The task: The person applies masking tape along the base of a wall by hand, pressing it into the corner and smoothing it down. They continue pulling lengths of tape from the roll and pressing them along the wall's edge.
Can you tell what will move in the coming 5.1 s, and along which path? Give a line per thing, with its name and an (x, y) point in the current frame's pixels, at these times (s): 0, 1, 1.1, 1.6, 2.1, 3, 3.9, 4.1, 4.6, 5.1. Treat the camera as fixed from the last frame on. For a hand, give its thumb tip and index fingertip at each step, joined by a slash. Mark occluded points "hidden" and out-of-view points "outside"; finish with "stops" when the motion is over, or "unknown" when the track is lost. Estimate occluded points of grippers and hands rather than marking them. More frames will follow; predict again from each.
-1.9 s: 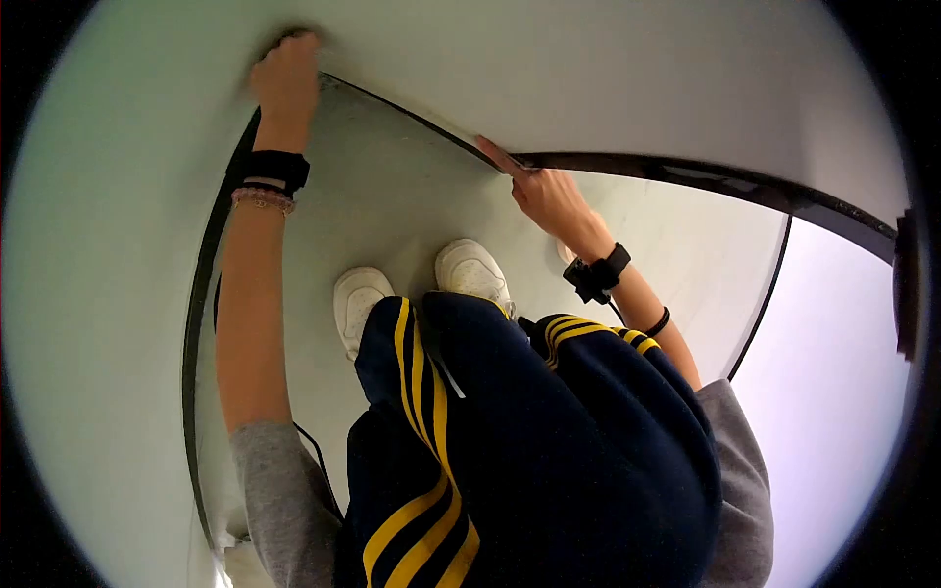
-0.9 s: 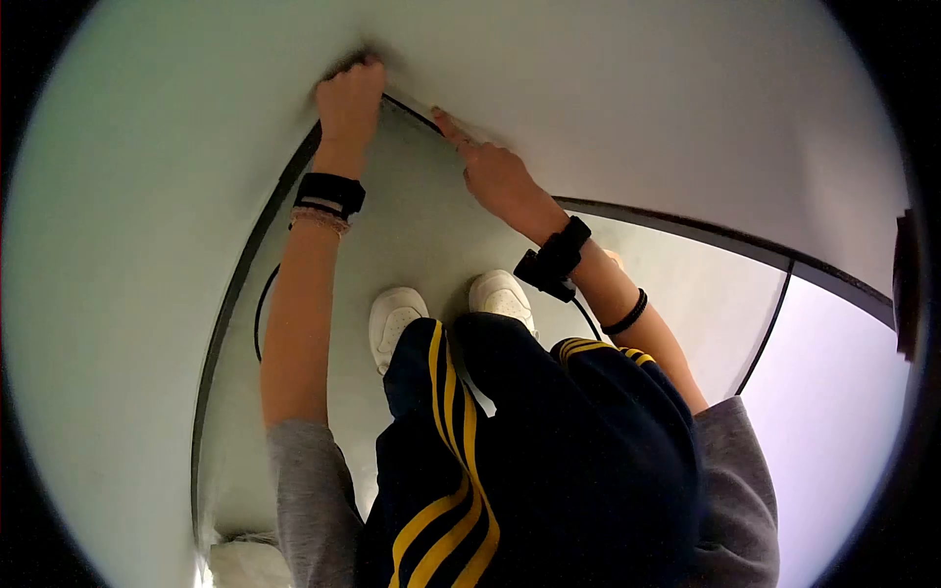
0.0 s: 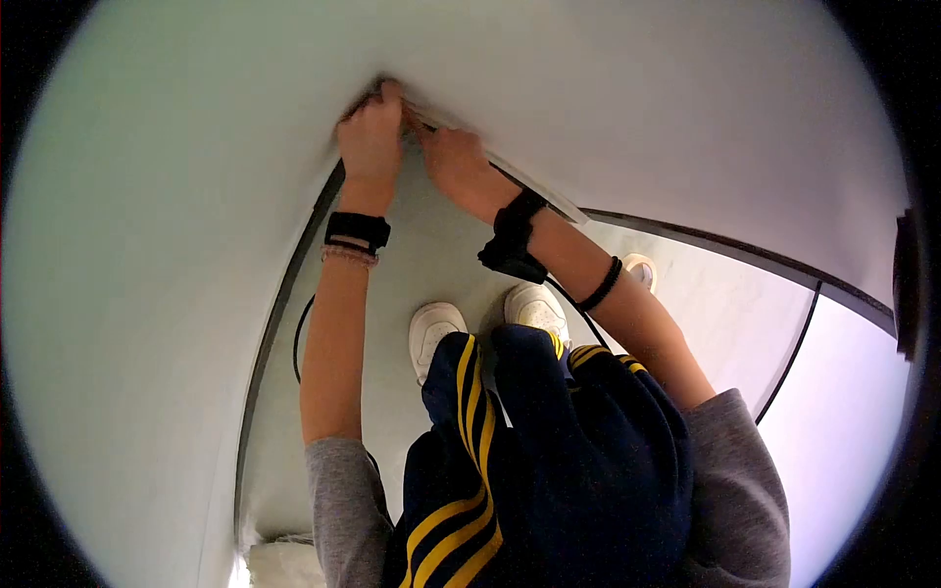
torn strip of masking tape: (497, 157) (503, 150) (503, 148) (480, 146) stops
left hand: (389, 101)/(389, 95) (441, 242)/(437, 232) (444, 242)/(441, 233) (420, 240)/(418, 230) (421, 217)/(417, 208) (432, 150)/(406, 101) (522, 211)/(485, 175) (453, 248)/(434, 212) (474, 321)/(462, 287) (467, 315)/(461, 283)
right hand: (436, 145)/(410, 98) (397, 143)/(407, 81) (398, 156)/(396, 95) (446, 133)/(414, 78) (452, 140)/(420, 88) (524, 186)/(497, 135) (543, 245)/(536, 206) (531, 221)/(515, 187) (514, 205)/(489, 170) (617, 300)/(609, 267)

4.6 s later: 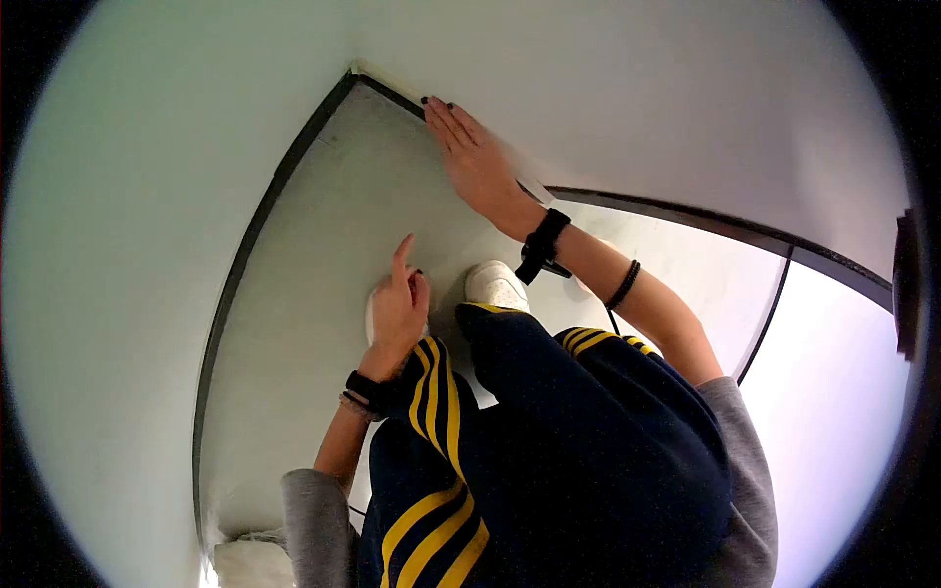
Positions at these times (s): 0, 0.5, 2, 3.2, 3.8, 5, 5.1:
roll of beige masking tape: (589, 242) (589, 242) (589, 242) (589, 242) (491, 270) (429, 291) (427, 295)
left hand: (419, 272)/(405, 233) (413, 267)/(405, 231) (408, 265)/(410, 240) (414, 263)/(416, 246) (476, 279)/(478, 244) (386, 220)/(402, 262) (386, 221)/(399, 268)
right hand: (459, 146)/(431, 108) (585, 261)/(573, 224) (377, 114)/(353, 57) (544, 251)/(554, 268) (538, 300)/(508, 284) (432, 255)/(414, 283) (436, 257)/(417, 289)

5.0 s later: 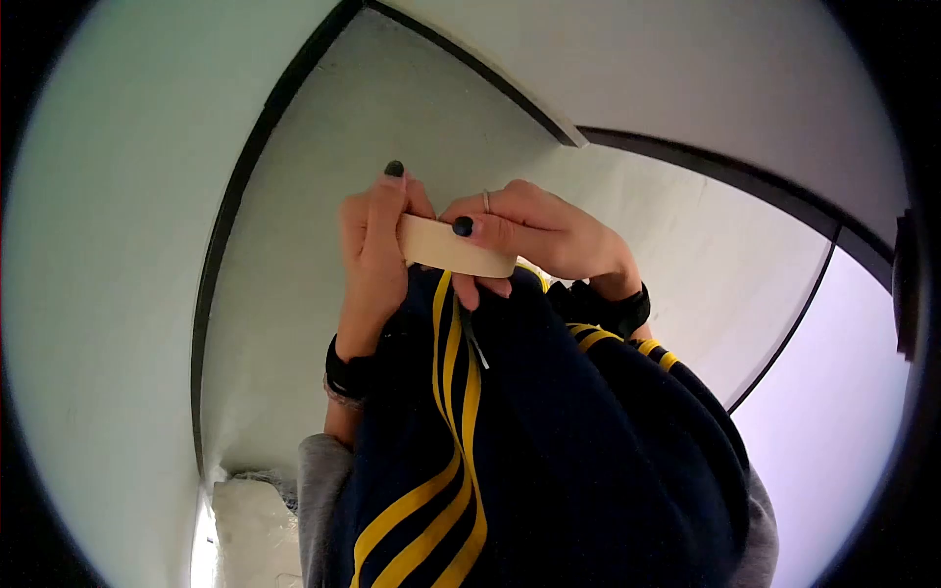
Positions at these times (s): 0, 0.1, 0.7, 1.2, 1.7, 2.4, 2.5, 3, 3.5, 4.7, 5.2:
roll of beige masking tape: (456, 247) (454, 252) (444, 248) (441, 248) (436, 249) (442, 171) (439, 162) (441, 156) (461, 143) (461, 222) (468, 230)
left hand: (394, 164)/(420, 224) (395, 166)/(417, 232) (381, 171)/(404, 226) (370, 174)/(393, 231) (365, 170)/(384, 225) (369, 157)/(377, 135) (429, 182)/(418, 134) (405, 168)/(386, 153) (429, 174)/(404, 154) (412, 232)/(408, 219) (435, 246)/(417, 242)
right hand: (466, 216)/(438, 254) (474, 221)/(444, 264) (454, 222)/(443, 263) (451, 218)/(442, 264) (459, 202)/(430, 253) (479, 251)/(446, 182) (469, 242)/(444, 171) (455, 235)/(427, 169) (466, 194)/(452, 141) (486, 255)/(450, 214) (499, 261)/(461, 224)

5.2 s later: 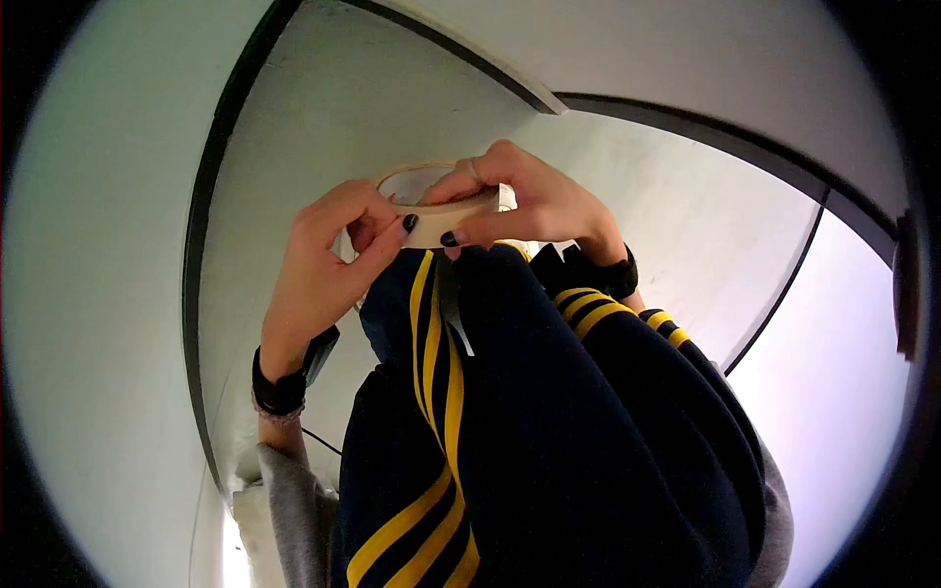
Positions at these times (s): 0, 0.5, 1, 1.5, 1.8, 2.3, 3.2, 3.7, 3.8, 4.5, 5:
roll of beige masking tape: (437, 207) (433, 211) (436, 186) (436, 187) (433, 185) (427, 183) (444, 183) (433, 79) (433, 88) (300, 201) (374, 230)
left hand: (401, 227)/(383, 225) (391, 230)/(372, 226) (387, 179)/(379, 181) (387, 185)/(376, 182) (388, 191)/(376, 190) (383, 188)/(372, 186) (408, 239)/(398, 219) (406, 129)/(382, 99) (407, 135)/(392, 97) (350, 232)/(316, 216) (409, 253)/(385, 240)
right hand: (462, 237)/(425, 204) (451, 223)/(410, 207) (438, 203)/(412, 189) (436, 201)/(413, 190) (433, 202)/(412, 193) (429, 205)/(409, 192) (420, 229)/(400, 200) (411, 126)/(394, 92) (416, 128)/(394, 93) (316, 211)/(302, 215) (374, 139)/(370, 132)

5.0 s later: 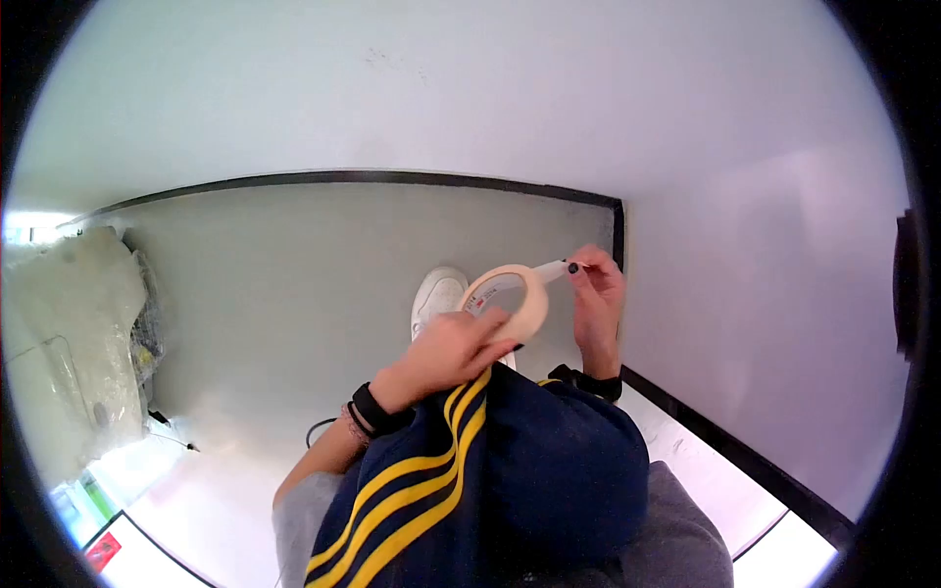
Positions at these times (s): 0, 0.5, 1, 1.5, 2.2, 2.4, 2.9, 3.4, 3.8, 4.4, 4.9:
roll of beige masking tape: (504, 307) (500, 304) (445, 330) (469, 371) (420, 280) (427, 273) (431, 247) (456, 275) (453, 275) (448, 242) (453, 251)
left hand: (509, 343)/(501, 321) (490, 353)/(490, 328) (438, 373)/(445, 347) (423, 404)/(460, 388) (422, 318)/(416, 312) (419, 314)/(414, 301) (463, 269)/(438, 267) (492, 295)/(467, 295) (497, 290)/(472, 292) (490, 253)/(466, 253) (493, 268)/(468, 269)
right hand: (567, 264)/(571, 258) (641, 276)/(653, 274) (586, 262)/(612, 215) (600, 281)/(604, 277) (577, 388)/(593, 398) (677, 304)/(672, 307) (610, 231)/(612, 225) (627, 259)/(628, 257) (625, 251)/(629, 249) stops

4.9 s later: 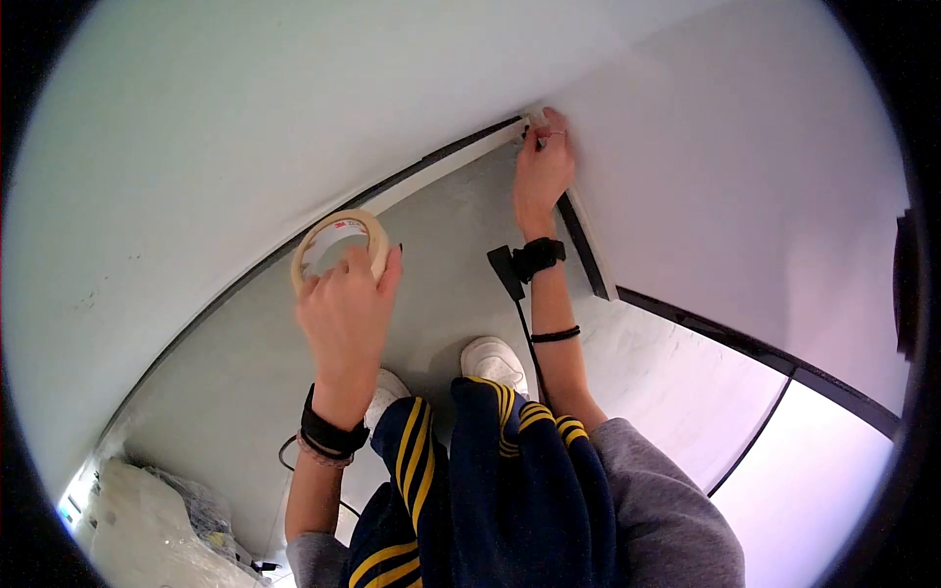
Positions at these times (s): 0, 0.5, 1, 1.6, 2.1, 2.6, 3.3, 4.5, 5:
left hand: (390, 248)/(362, 267) (400, 248)/(371, 271) (406, 245)/(374, 267) (399, 243)/(366, 259) (397, 240)/(364, 256) (395, 239)/(363, 252) (403, 236)/(371, 241) (404, 239)/(368, 240) (387, 252)/(350, 254)

